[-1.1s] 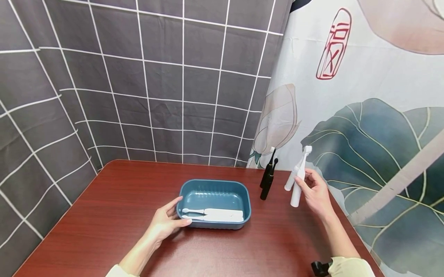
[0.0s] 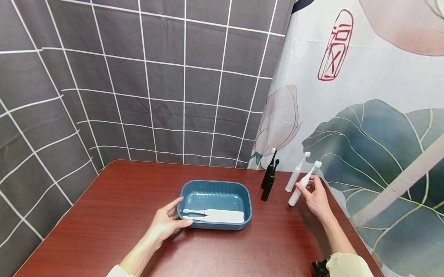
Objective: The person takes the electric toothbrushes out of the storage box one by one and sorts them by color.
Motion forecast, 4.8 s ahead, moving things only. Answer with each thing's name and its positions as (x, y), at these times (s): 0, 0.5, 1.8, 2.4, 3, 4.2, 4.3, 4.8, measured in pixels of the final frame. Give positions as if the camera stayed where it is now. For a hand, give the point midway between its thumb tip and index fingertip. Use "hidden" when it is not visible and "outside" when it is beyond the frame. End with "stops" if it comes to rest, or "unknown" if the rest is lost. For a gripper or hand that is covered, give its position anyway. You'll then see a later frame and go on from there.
right hand: (304, 183) (303, 184) (312, 186) (244, 193) (221, 200) (211, 210) stops

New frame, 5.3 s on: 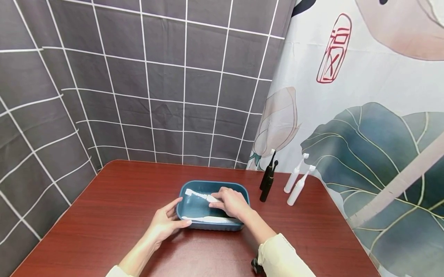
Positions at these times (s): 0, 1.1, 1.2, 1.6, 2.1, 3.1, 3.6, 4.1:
white electric toothbrush: (214, 201) (242, 184) (246, 183) (264, 184) (282, 189) (308, 200) stops
right hand: (212, 203) (240, 182) (244, 181) (263, 181) (283, 186) (312, 197) stops

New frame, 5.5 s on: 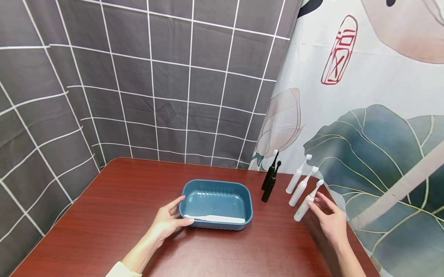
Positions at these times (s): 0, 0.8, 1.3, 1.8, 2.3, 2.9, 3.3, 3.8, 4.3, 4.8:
white electric toothbrush: (217, 219) (217, 219) (217, 219) (217, 219) (210, 218) (213, 213) (214, 211) (216, 204) (225, 199) (236, 195)
right hand: (319, 198) (267, 198) (230, 201) (217, 207) (209, 212) (208, 216) (209, 217) (212, 208) (220, 201) (235, 190)

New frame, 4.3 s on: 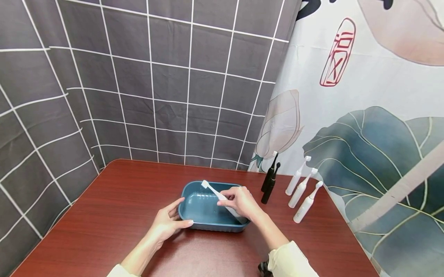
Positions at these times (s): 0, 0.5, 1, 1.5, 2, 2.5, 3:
white electric toothbrush: (225, 201) (236, 196) (267, 192) (299, 199) (317, 213) (318, 221) (315, 221)
right hand: (220, 203) (235, 192) (272, 187) (305, 195) (323, 207) (324, 216) (322, 216)

